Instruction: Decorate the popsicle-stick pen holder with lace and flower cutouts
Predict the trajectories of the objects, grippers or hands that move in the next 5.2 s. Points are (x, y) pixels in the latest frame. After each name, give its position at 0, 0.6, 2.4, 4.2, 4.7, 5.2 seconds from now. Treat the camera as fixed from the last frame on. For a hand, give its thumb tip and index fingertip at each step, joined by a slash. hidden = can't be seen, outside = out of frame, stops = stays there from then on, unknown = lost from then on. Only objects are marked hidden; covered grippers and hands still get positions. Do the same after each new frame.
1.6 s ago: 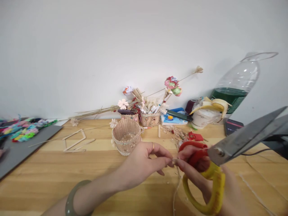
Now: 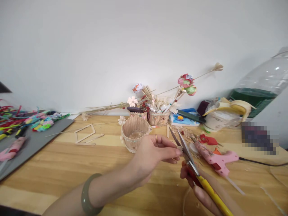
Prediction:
red and yellow scissors: (194, 170) (195, 171) hidden hidden (205, 166) (216, 156)
small pale flower cutout: (180, 151) (180, 152) (181, 154) (178, 155) (177, 152) (182, 160)
left hand: (186, 151)/(177, 148) (189, 152)/(176, 149) (185, 155)/(176, 151) (183, 160)/(177, 156) (182, 153)/(179, 150) (185, 160)/(185, 157)
right hand: (186, 179)/(184, 179) (189, 186)/(185, 180) unknown

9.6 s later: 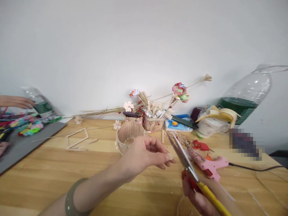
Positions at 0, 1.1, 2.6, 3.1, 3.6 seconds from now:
red and yellow scissors: (194, 176) (183, 177) hidden (188, 176) (183, 176)
left hand: (176, 158)/(168, 158) (173, 154)/(165, 152) (177, 159)/(167, 154) (176, 154)/(171, 151) (176, 156)/(171, 156)
right hand: (184, 189)/(186, 199) (171, 188)/(166, 178) unknown

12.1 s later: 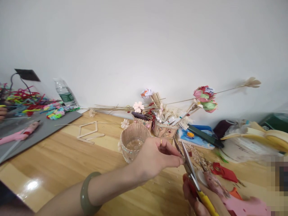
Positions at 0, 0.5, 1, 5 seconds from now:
small pale flower cutout: (183, 160) (182, 158) (183, 162) (143, 169)
left hand: (190, 165)/(180, 157) (190, 163)/(179, 156) (185, 166)/(184, 162) (145, 172)/(141, 169)

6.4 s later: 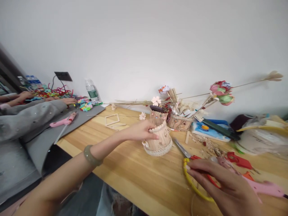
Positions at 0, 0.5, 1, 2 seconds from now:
round popsicle-stick pen holder with lace: (158, 138) (165, 155) (166, 157) (167, 159)
small pale flower cutout: (187, 167) (173, 162) (170, 162) (169, 164)
left hand: (161, 140)/(159, 140) (168, 153)/(167, 154) (172, 165)/(173, 150) (170, 167)/(172, 156)
right hand: (188, 171)/(186, 166) (177, 166)/(172, 162) (175, 167)/(168, 161) (186, 166)/(184, 158)

